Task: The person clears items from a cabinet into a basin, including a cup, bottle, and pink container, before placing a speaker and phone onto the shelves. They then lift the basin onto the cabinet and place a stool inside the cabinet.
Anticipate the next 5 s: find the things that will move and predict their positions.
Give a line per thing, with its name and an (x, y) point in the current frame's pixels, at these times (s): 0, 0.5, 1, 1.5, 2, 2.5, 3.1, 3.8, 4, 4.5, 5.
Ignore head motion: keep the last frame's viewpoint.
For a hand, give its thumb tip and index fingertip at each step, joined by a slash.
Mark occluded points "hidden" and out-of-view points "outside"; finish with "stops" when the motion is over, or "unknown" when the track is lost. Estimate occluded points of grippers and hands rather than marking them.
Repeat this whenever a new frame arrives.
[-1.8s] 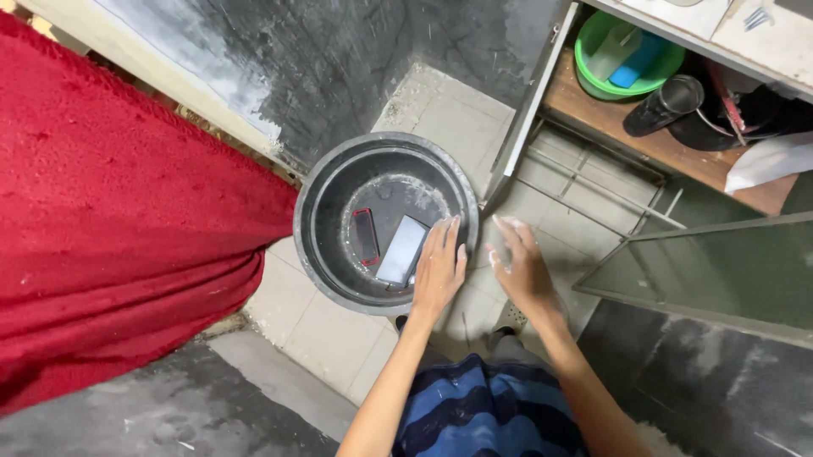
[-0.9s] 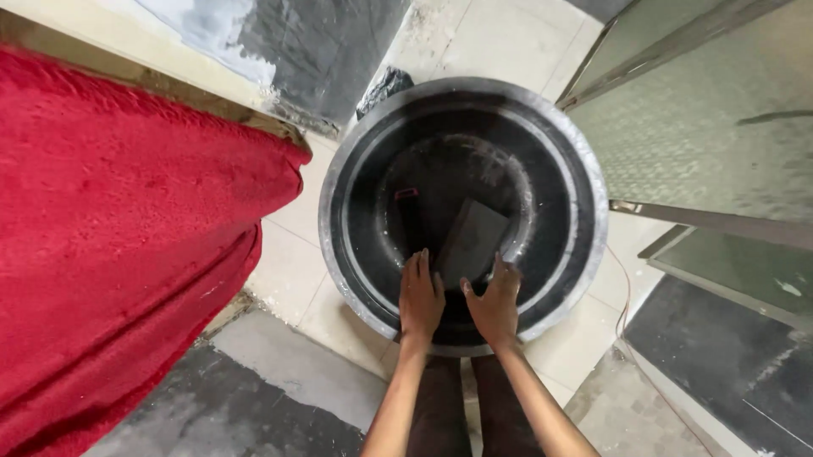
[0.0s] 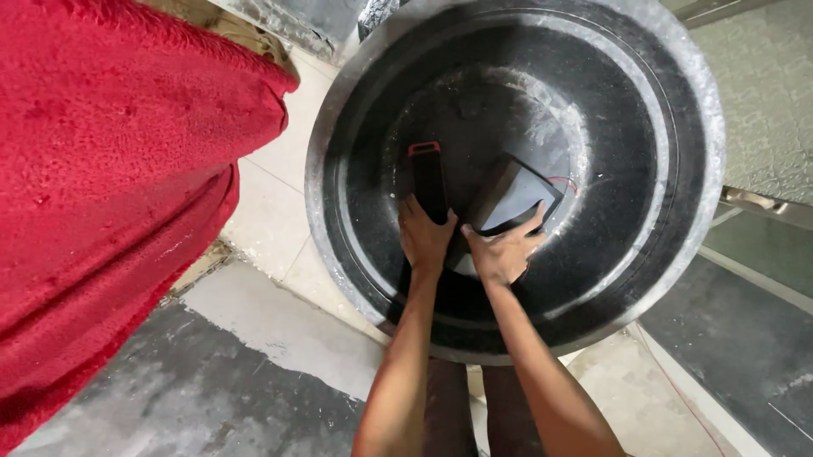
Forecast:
black phone with red case: (429, 183) (441, 199) outside hidden hidden hidden hidden hidden hidden hidden hidden
grey Sony speaker with red wire: (506, 213) (524, 240) (761, 448) outside outside outside outside hidden hidden hidden hidden
left hand: (452, 212)/(409, 194) (459, 240)/(414, 211) outside/(673, 430) outside unknown
right hand: (463, 229)/(549, 203) (506, 266)/(583, 209) outside outside outside outside unknown

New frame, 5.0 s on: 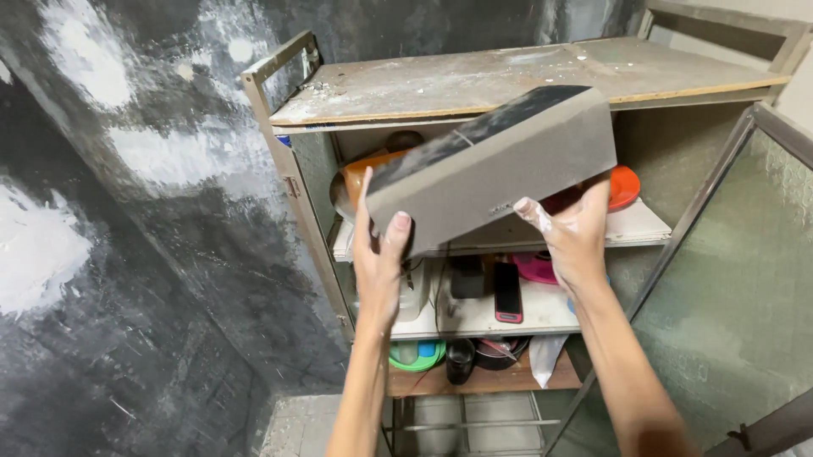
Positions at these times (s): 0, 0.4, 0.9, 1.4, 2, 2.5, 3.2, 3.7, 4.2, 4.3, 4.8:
grey Sony speaker with red wire: (490, 169) (457, 9) (413, 40) (412, 62) (405, 47) (403, 42) (429, 55) (439, 63) (422, 63) (412, 62) (403, 63)
left hand: (405, 216)/(372, 174) (361, 23)/outside (333, 9)/(339, 29) (345, 33)/(340, 56) (370, 48)/(353, 33) (361, 58)/(361, 60) (404, 45)/(395, 50) (397, 62)/(386, 57) (398, 80)/(380, 60) (395, 76)/(374, 61) (389, 68)/(365, 56)
right hand: (521, 204)/(572, 148) (498, 50)/outside (440, 67)/(476, 20) (446, 87)/(487, 40) (432, 139)/(408, 113) (454, 42)/(445, 35) (487, 66)/(488, 70) (470, 22)/(460, 18) (465, 43)/(480, 30) (460, 49)/(476, 32) (457, 70)/(469, 28)

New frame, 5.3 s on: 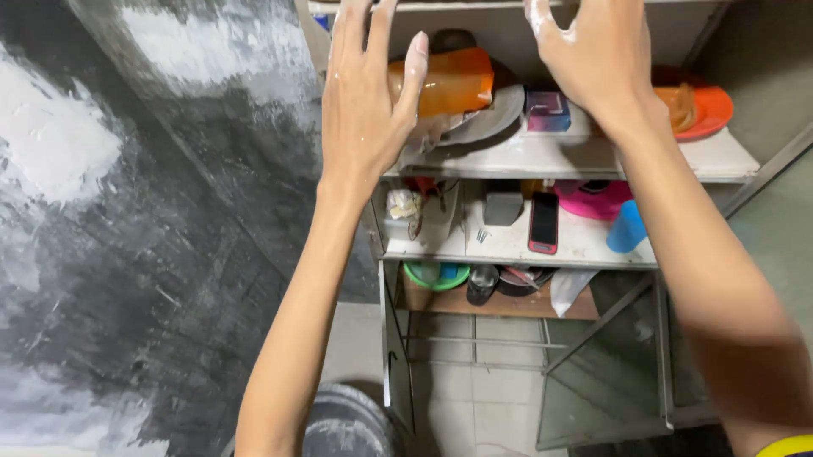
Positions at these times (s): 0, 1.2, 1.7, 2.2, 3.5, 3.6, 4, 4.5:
large black plastic basin: (328, 425) (328, 425) (328, 425) outside outside outside outside (519, 232)
left hand: (418, 50)/outside outside outside outside outside outside outside outside
right hand: (529, 9)/outside (387, 446)/(377, 411) outside (381, 450)/(398, 422) outside outside outside outside

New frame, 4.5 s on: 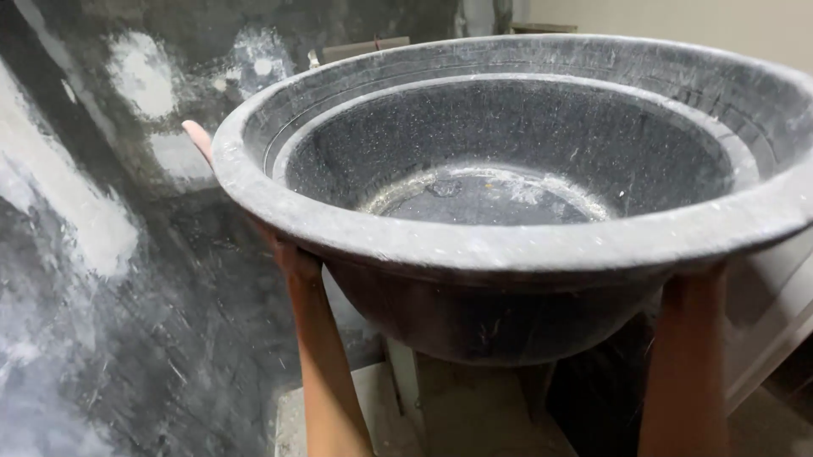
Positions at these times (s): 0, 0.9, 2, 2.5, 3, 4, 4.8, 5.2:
large black plastic basin: (502, 197) outside (556, 17) outside (571, 33) hidden hidden hidden
small frosted glass cabinet door: hidden hidden hidden hidden hidden (380, 377) (410, 362) (411, 356)
small frosted glass cabinet door: (630, 425) (630, 425) (630, 425) (630, 425) (630, 425) (526, 317) (522, 303) (508, 286)
left hand: (304, 225)/(247, 172) outside outside (525, 47)/(478, 0) (518, 85)/(492, 56) (389, 344)/(371, 333) (435, 318)/(423, 314) (444, 293)/(432, 292)
right hand: (736, 183)/(726, 155) outside outside (636, 41)/outside (646, 88)/(688, 50) (577, 326)/(583, 313) (539, 355)/(542, 361) (511, 341)/(518, 331)

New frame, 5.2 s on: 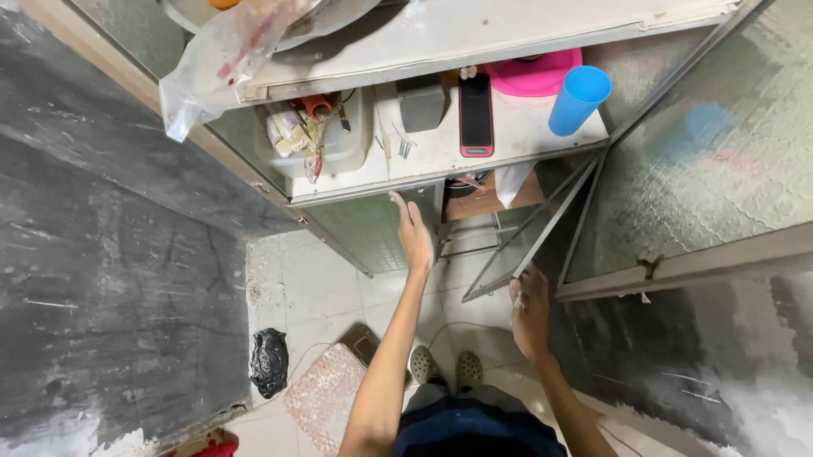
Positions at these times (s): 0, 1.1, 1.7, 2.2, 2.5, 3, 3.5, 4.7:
small frosted glass cabinet door: (372, 231) (377, 217) (373, 216) (371, 224) (372, 226) (367, 223) (369, 224) (378, 209)
small frosted glass cabinet door: (531, 231) (528, 199) (519, 198) (509, 201) (502, 198) stops
large frosted glass cabinet door with cream handle: (705, 165) (705, 165) (705, 165) (705, 165) (705, 165) (685, 155) (656, 128) (515, 35)
left hand: (412, 204)/(392, 191) (430, 216)/(417, 186) (434, 220)/(422, 191) (440, 233)/(440, 184) (444, 236)/(442, 183) (439, 229)/(439, 183) (438, 223)/(437, 183) (424, 244)/(404, 209)
right hand: (516, 283)/(528, 263) (467, 185)/(504, 183) (463, 206)/(483, 186) (450, 201)/(461, 179) (479, 229)/(477, 210) (607, 297)/(607, 264) (531, 247)/(569, 215) (443, 166)/(442, 131)

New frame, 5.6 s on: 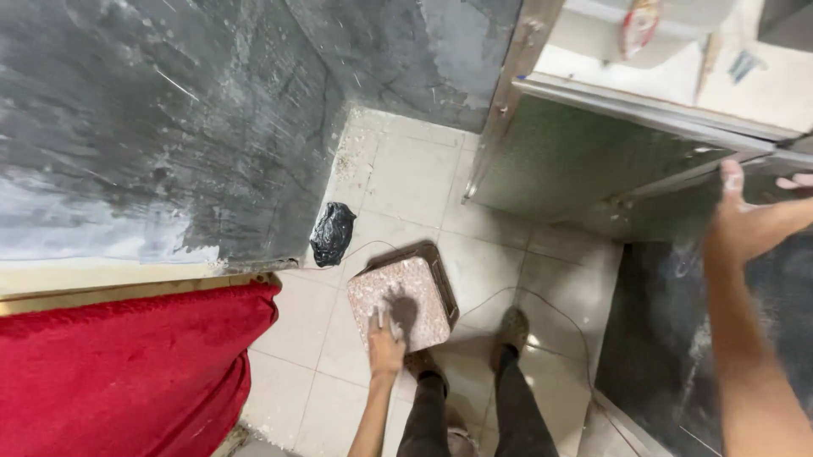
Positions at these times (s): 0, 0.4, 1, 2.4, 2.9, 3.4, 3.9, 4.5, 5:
brown plastic stool with speckled seat: (399, 306) (408, 300) (476, 322) (585, 315) (584, 299) stops
left hand: (401, 325)/(387, 301) (391, 314)/(365, 302) (453, 320)/(432, 301) (580, 336)/(572, 312) outside outside outside (793, 9)/outside (752, 5)/outside
right hand: (725, 179)/(812, 183) (549, 256)/(572, 257) (510, 335)/(518, 322) (633, 358)/(658, 331) outside outside outside outside outside

